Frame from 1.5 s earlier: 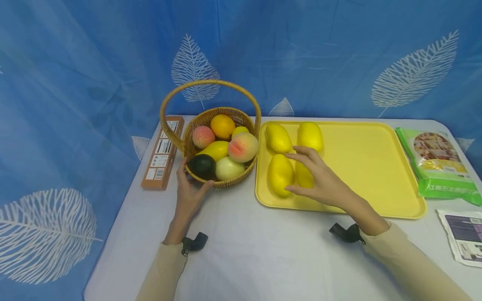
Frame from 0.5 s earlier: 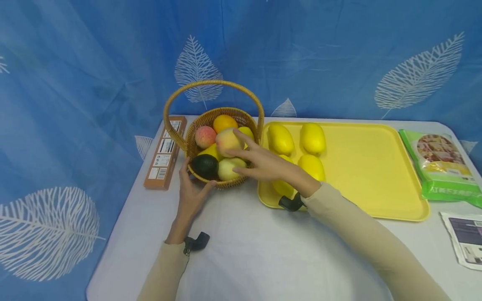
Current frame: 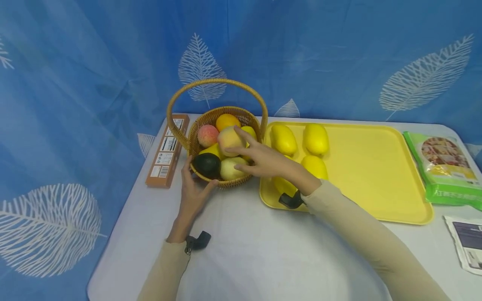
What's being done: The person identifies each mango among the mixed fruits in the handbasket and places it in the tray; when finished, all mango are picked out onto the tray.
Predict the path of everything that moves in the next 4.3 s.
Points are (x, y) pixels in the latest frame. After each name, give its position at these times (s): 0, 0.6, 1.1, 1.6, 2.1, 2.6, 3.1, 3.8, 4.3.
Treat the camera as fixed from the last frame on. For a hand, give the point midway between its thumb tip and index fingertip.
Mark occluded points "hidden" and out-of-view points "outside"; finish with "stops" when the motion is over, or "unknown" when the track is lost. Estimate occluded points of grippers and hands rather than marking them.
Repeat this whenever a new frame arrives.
large pale peach with red blush: (231, 141) (230, 138) (227, 132) (229, 132) (228, 132) (228, 132) (222, 133) stops
yellow mango: (249, 134) (249, 134) (249, 134) (249, 134) (249, 134) (249, 134) (249, 134) (244, 136) (243, 144)
right hand: (231, 159) (225, 158) (219, 156) (214, 154) (208, 160) (223, 155) (226, 157) (228, 155) (235, 150)

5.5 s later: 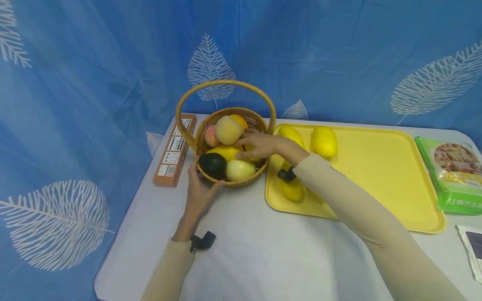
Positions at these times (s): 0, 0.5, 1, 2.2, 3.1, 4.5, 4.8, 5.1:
large pale peach with red blush: (229, 130) (228, 128) (227, 131) (252, 140) stops
yellow mango: (252, 151) (252, 153) (251, 151) (258, 147) (304, 149) (361, 148) (371, 149) (371, 149)
right hand: (235, 151) (234, 150) (244, 154) (251, 152) (298, 150) (353, 144) (326, 146) (274, 160)

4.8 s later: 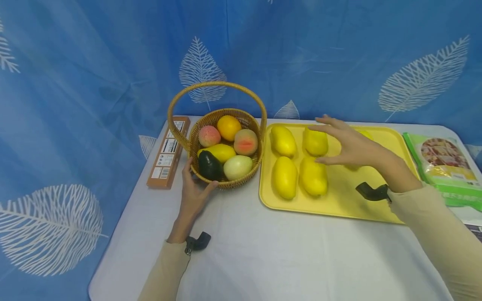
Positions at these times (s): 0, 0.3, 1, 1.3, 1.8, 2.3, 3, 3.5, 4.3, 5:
yellow mango: (219, 153) (219, 153) (219, 153) (218, 154) (216, 154) (215, 154) (214, 154) (213, 152) (214, 152) (215, 142)
right hand: (315, 145) (265, 159) (222, 156) (223, 158) (218, 164) (221, 163) (223, 162) (223, 159) (222, 159) (221, 151)

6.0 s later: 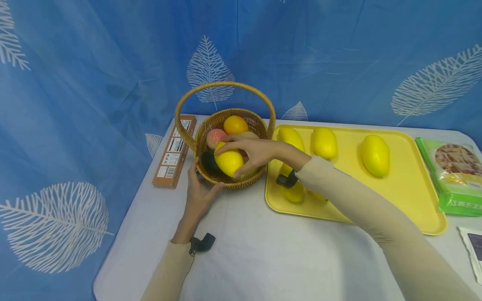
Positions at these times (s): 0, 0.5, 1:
yellow mango: (229, 160) (244, 152) (325, 158)
right hand: (227, 165) (243, 161) (323, 170)

